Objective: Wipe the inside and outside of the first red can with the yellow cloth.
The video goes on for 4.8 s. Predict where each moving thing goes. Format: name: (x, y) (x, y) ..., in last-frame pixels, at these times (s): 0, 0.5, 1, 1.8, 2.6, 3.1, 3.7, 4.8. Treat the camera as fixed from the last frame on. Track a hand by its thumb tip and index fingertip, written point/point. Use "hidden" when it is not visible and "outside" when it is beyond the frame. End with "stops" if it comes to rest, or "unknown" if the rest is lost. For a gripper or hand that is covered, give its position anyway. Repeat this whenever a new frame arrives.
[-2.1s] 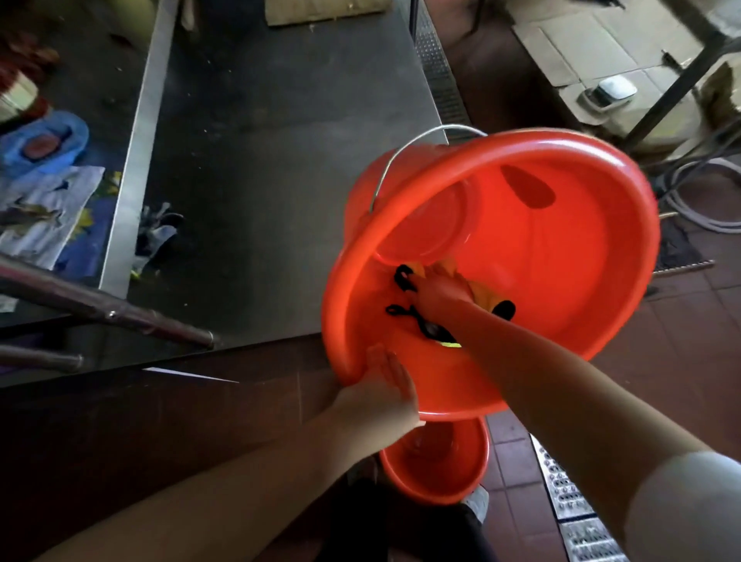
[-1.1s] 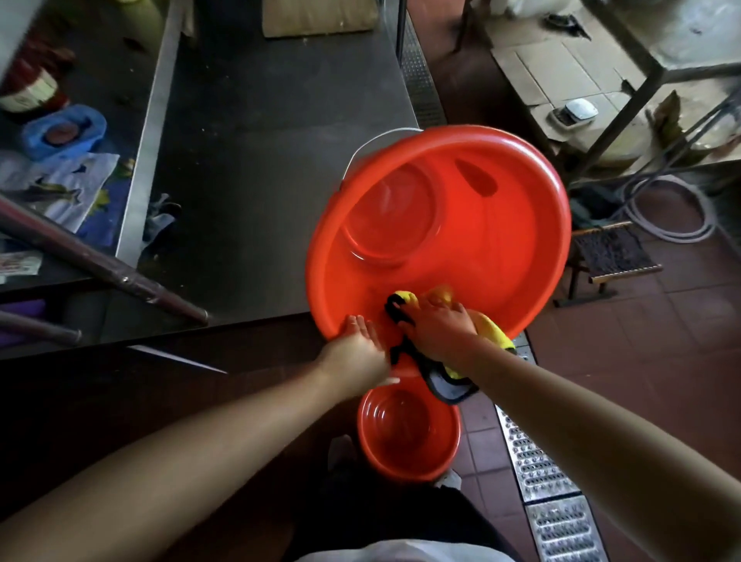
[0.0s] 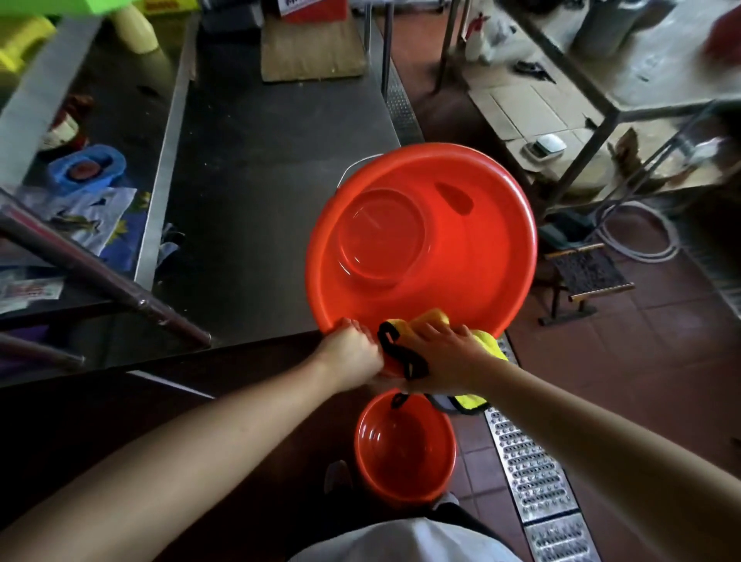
large red plastic bucket: (419, 253) (411, 252) (424, 254) (423, 277) (428, 281) (422, 268) (428, 269) (401, 269)
yellow cloth with black trim: (445, 357) (470, 333) (457, 347) (419, 325) (445, 361) (446, 352) (418, 317) (476, 339)
left hand: (362, 353)/(357, 345) (342, 352)/(332, 313) (395, 361)/(375, 319) (353, 381)/(346, 356) (378, 375)/(370, 338) (395, 386)/(370, 336) (357, 377)/(350, 355) (370, 393)/(366, 329)
right hand: (400, 390)/(395, 335) (457, 368)/(429, 337) (409, 361)/(404, 324) (378, 318)/(374, 305) (394, 351)/(391, 329) (397, 340)/(394, 322) (382, 307)/(385, 302) (473, 386)/(442, 358)

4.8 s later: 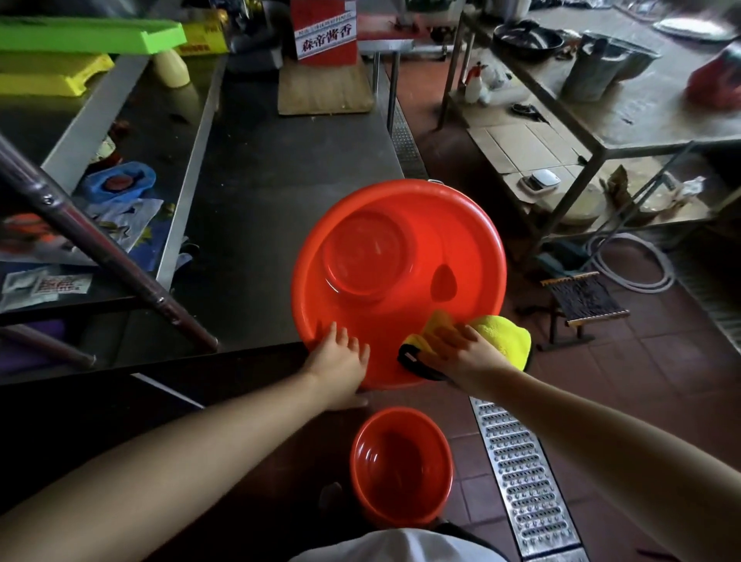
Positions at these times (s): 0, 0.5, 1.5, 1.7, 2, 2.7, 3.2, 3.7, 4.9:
large red plastic bucket: (399, 278) (398, 276) (407, 280) (408, 280) (399, 277) (397, 271) (409, 275) (409, 279) (408, 263)
yellow cloth with black trim: (469, 345) (430, 357) (400, 323) (401, 325) (414, 334) (416, 332) (397, 317) (424, 363) (422, 351)
left hand: (368, 393)/(366, 332) (377, 387)/(350, 350) (353, 374)/(338, 353) (352, 394)/(337, 367) (377, 388)/(356, 340) (381, 386)/(347, 361) (338, 385)/(332, 369) (367, 392)/(346, 353) (381, 390)/(350, 357)
right hand: (466, 390)/(437, 363) (385, 351)/(383, 330) (367, 313)/(370, 309) (366, 314)/(369, 310) (383, 357)/(386, 330) (376, 343)/(373, 318) (361, 322)/(365, 310) (382, 378)/(382, 347) (391, 358)/(378, 333)

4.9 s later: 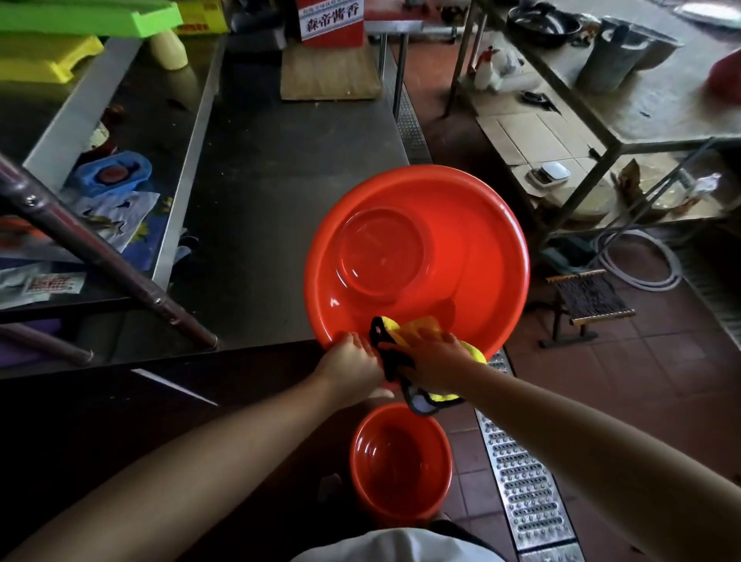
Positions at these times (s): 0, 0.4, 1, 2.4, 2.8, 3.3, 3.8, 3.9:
large red plastic bucket: (417, 267) (416, 282) (428, 276) (385, 229) (383, 220) (374, 215) stops
yellow cloth with black trim: (428, 357) (422, 341) (415, 334) (382, 266) (382, 266) (380, 277) (378, 274) (363, 270)
left hand: (386, 399)/(354, 363) (354, 394)/(347, 374) (354, 376)/(342, 370) (373, 261)/(363, 225) (332, 209)/(331, 182) (316, 195)/(313, 166) (316, 199)/(316, 172) (315, 201)/(316, 174)
right hand: (396, 364)/(383, 338) (393, 350)/(384, 326) (396, 345)/(379, 321) (419, 232)/(413, 226) (381, 230)/(377, 228) (358, 277)/(358, 248) (350, 276)/(348, 255) (332, 260)/(333, 256)

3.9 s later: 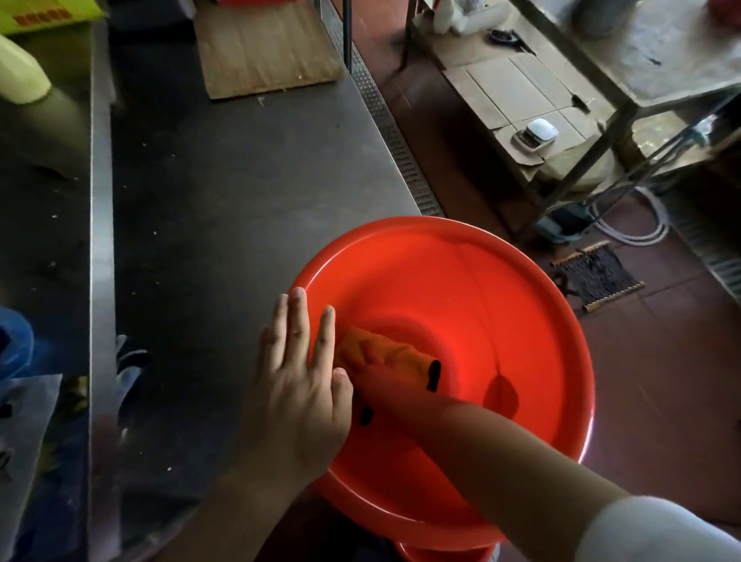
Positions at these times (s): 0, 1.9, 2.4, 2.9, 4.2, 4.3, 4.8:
large red plastic bucket: (442, 380) hidden (434, 373) (439, 378) (503, 461) (509, 474) (489, 482)
yellow cloth with black trim: (388, 365) hidden (424, 367) (384, 398) outside outside (589, 437)

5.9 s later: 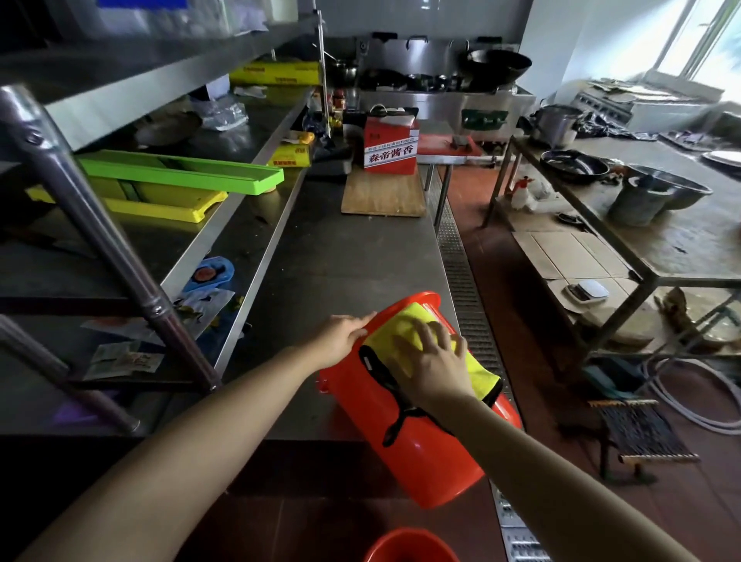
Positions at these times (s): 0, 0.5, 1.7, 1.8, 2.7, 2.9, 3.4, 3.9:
yellow cloth with black trim: (426, 362) (403, 383) (401, 404) (403, 396) (440, 390) (470, 390) (457, 406) (450, 443)
left hand: (364, 330)/(373, 308) (366, 329)/(384, 307) (352, 341)/(370, 317) (351, 341)/(370, 317) (356, 338)/(374, 315) stops
right hand: (386, 361)/(392, 340) (352, 406)/(354, 366) (356, 433)/(350, 393) (359, 423)/(354, 386) (397, 401)/(401, 358) (443, 370)/(456, 340) (421, 426)/(421, 381) (416, 484)/(398, 430)

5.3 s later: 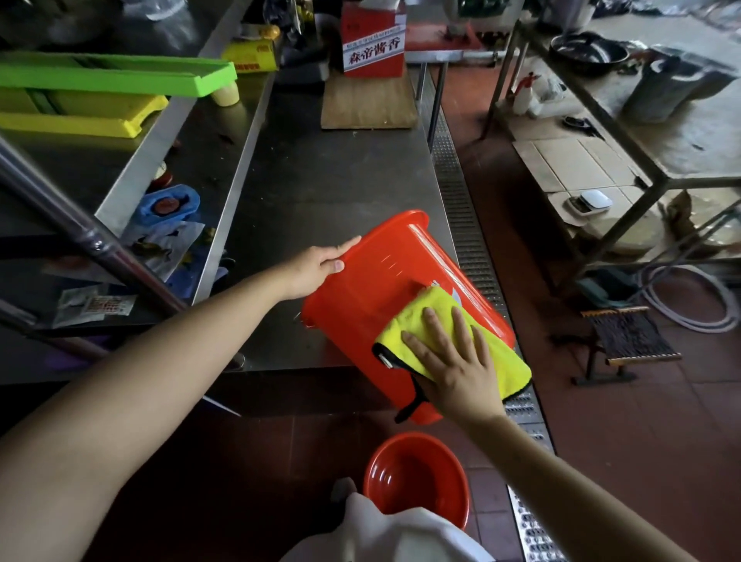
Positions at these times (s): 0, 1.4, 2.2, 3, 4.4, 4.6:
large red plastic bucket: (403, 311) (396, 331) (390, 328) (392, 325) (362, 345) (374, 344)
yellow cloth with black trim: (452, 350) (394, 290) (452, 357) (458, 366) (431, 380) (430, 369)
left hand: (344, 261)/(361, 234) (308, 296)/(310, 280) (359, 240)/(359, 230) (348, 248)/(358, 235) (349, 244)/(337, 232) (351, 237)/(350, 236)
right hand: (414, 376)/(411, 331) (350, 301)/(349, 264) (413, 375)/(412, 337) (429, 391)/(427, 349) (398, 411)/(391, 366) (395, 395)/(389, 351)

